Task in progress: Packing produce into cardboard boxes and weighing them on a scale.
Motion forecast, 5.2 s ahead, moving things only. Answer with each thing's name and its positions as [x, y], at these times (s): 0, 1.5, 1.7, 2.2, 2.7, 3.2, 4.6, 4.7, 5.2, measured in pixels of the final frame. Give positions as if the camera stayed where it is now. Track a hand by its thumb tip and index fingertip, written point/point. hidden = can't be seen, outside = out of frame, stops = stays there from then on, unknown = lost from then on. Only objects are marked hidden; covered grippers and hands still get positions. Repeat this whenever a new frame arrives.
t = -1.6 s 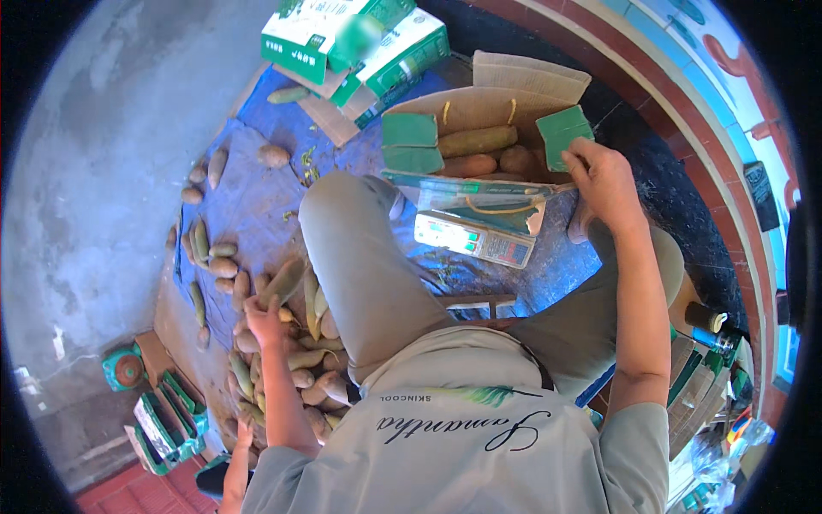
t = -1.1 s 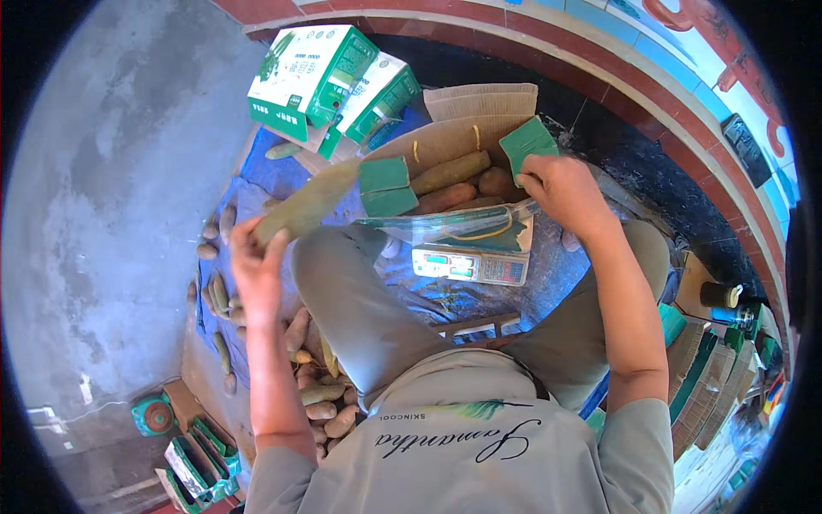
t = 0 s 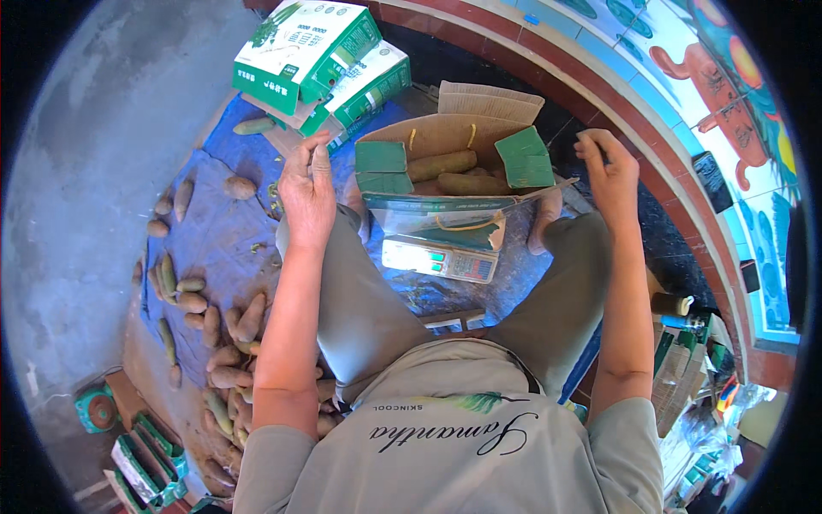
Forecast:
empty green and white carton: hidden [660, 330] [656, 332] [632, 361] [626, 369] [611, 395] [660, 374] stops
empty green and white carton: hidden [685, 325] [685, 325] [685, 325] [685, 325] [685, 325] [632, 399] stops
left hand: [321, 149]/[326, 141] [333, 136]/[346, 143] [332, 135]/[345, 143] [333, 136]/[342, 142] [333, 138]/[342, 143] [339, 137]/[346, 142] [349, 146]/[355, 150] [367, 157]/[370, 158] [408, 208]/[404, 193]
right hand: [586, 140]/[584, 137] [577, 304]/[576, 303] [577, 311]/[579, 311] [559, 348]/[562, 346] [556, 357]/[558, 353] [542, 372]/[543, 370] [604, 371]/[606, 370] [600, 369]/[602, 367] [591, 174]/[593, 172]

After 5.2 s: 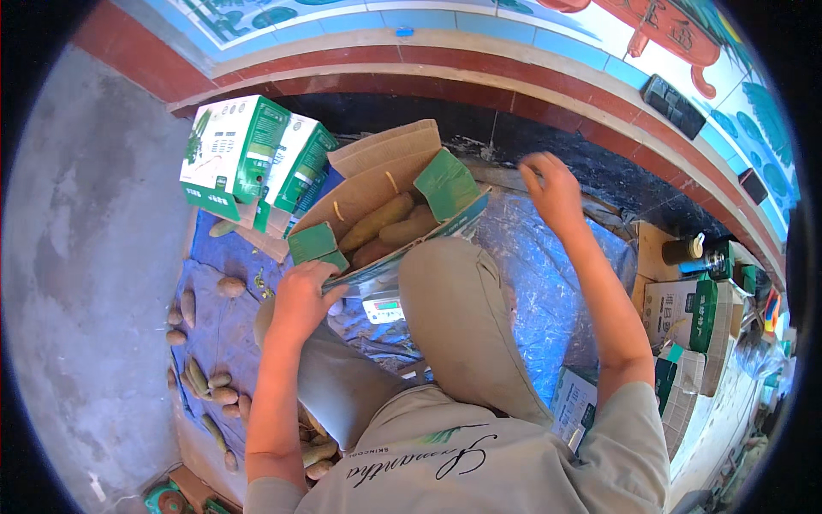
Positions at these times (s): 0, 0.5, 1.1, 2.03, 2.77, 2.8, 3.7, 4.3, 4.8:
green and white carton with radishes: [385, 218] [381, 217] [431, 203] [620, 222] [616, 223] [616, 224] [618, 231] [617, 228] [620, 234]
left hand: [345, 287]/[337, 276] [339, 280]/[331, 276] [391, 252]/[381, 250] [418, 214]/[419, 216] [304, 220]/[318, 226] [302, 222]/[316, 228] [301, 234]/[312, 240] [303, 246]/[313, 250] [323, 240]/[322, 243]
right hand: [526, 171]/[529, 166] [395, 150]/[395, 150] [488, 149]/[487, 151] [633, 209]/[636, 214] [532, 244]/[535, 241] [533, 245]/[538, 242] [554, 260]/[558, 254] [575, 257]/[578, 252] [562, 271]/[559, 255]

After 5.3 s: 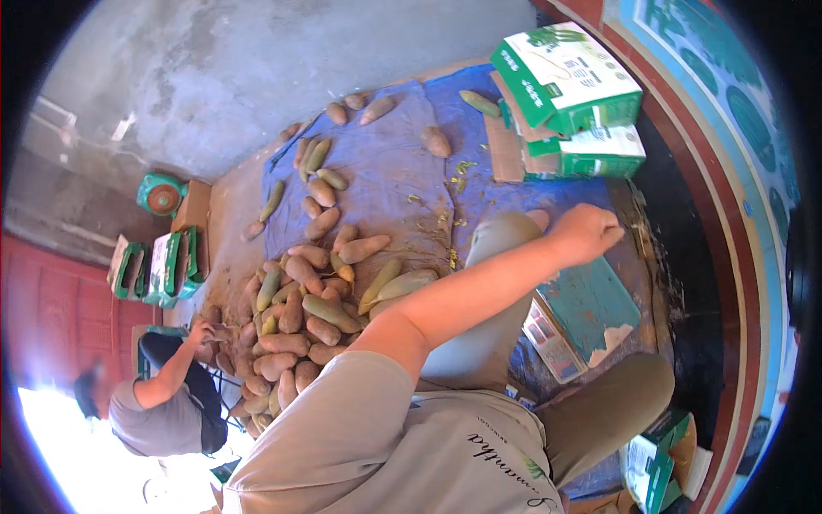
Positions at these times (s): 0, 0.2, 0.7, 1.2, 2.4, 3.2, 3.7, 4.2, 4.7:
empty green and white carton: outside outside outside outside [583, 512] [549, 513] [594, 513] [704, 433] [688, 321]
left hand: [622, 235]/[613, 235] [617, 238]/[611, 237] [596, 217]/[592, 224] [603, 216]/[596, 220] [606, 234]/[600, 236] [613, 252]/[608, 250] [613, 259]/[611, 255] [615, 257]/[613, 251] [612, 287]/[645, 233]
right hand: [560, 463]/[567, 461] [547, 490]/[551, 492] outside outside [596, 503]/[620, 507] outside outside unknown

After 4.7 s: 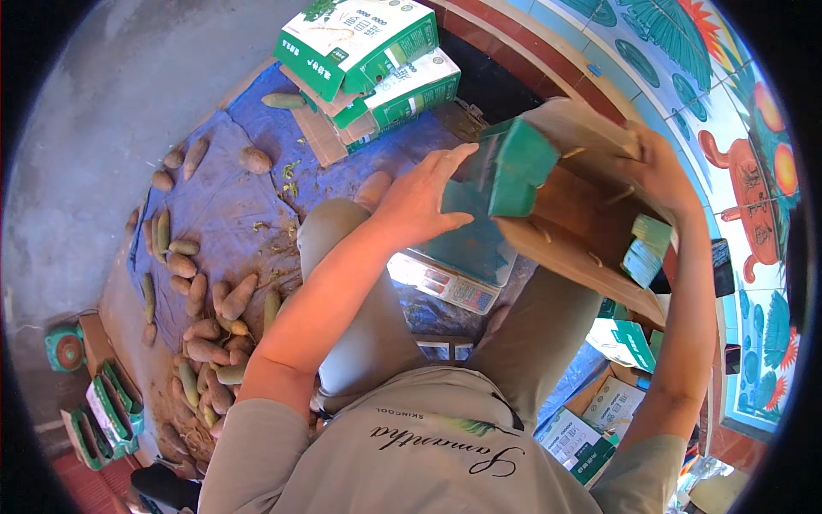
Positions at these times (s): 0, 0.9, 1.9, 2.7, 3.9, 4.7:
empty green and white carton: [572, 206] [477, 204] [488, 211] stops
left hand: [468, 217]/[475, 149] [443, 194]/[432, 183] [410, 168]/[404, 166] [395, 162]/[390, 160] [397, 176]/[393, 171] [434, 170]/[427, 164]
right hand: [625, 159]/[627, 129] [529, 224]/[529, 195] [617, 271]/[628, 260] [627, 358]/[633, 362] [639, 389]/[641, 390] [614, 259]/[616, 236]

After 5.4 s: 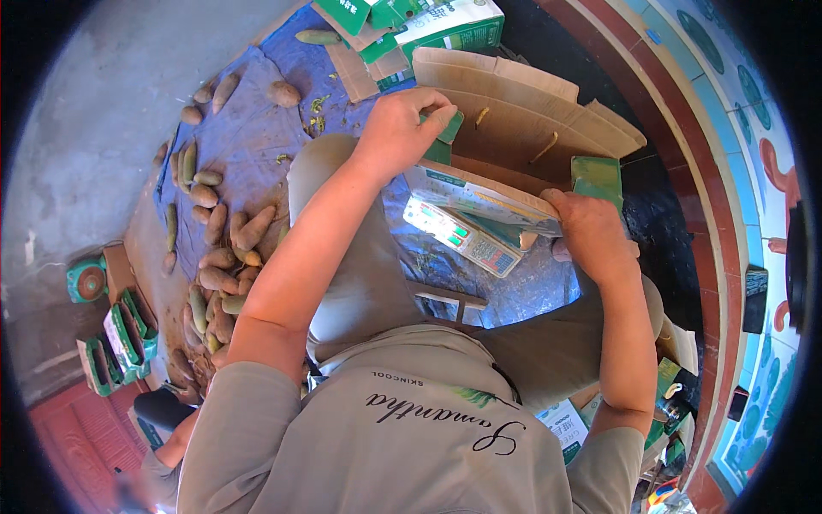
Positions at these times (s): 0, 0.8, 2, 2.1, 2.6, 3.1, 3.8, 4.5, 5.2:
left hand: [453, 113]/[448, 108] [461, 104]/[458, 97] [329, 337]/[330, 327] [333, 342]/[333, 328] [340, 335]/[340, 323] [335, 345]/[336, 328] [334, 326]/[325, 306] [340, 303]/[321, 279] [343, 308]/[326, 286]
right hand: [568, 215]/[556, 202] [562, 227]/[561, 218] [563, 211]/[561, 193] [562, 207]/[562, 190] [565, 204]/[568, 189] [573, 201]/[577, 189] [569, 201]/[571, 188] [567, 202]/[573, 188] [562, 202]/[565, 190]

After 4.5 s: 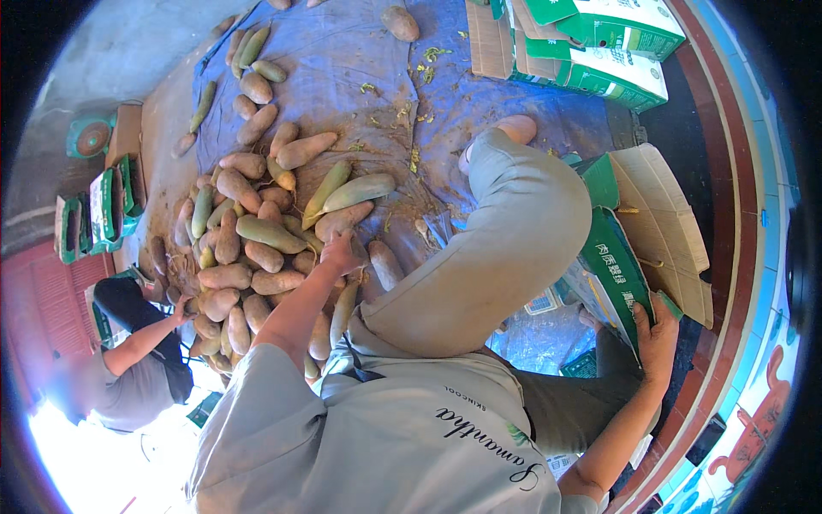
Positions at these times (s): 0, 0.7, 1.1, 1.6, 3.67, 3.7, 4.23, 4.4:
empty green and white carton: [629, 251] [621, 252] [616, 251] stops

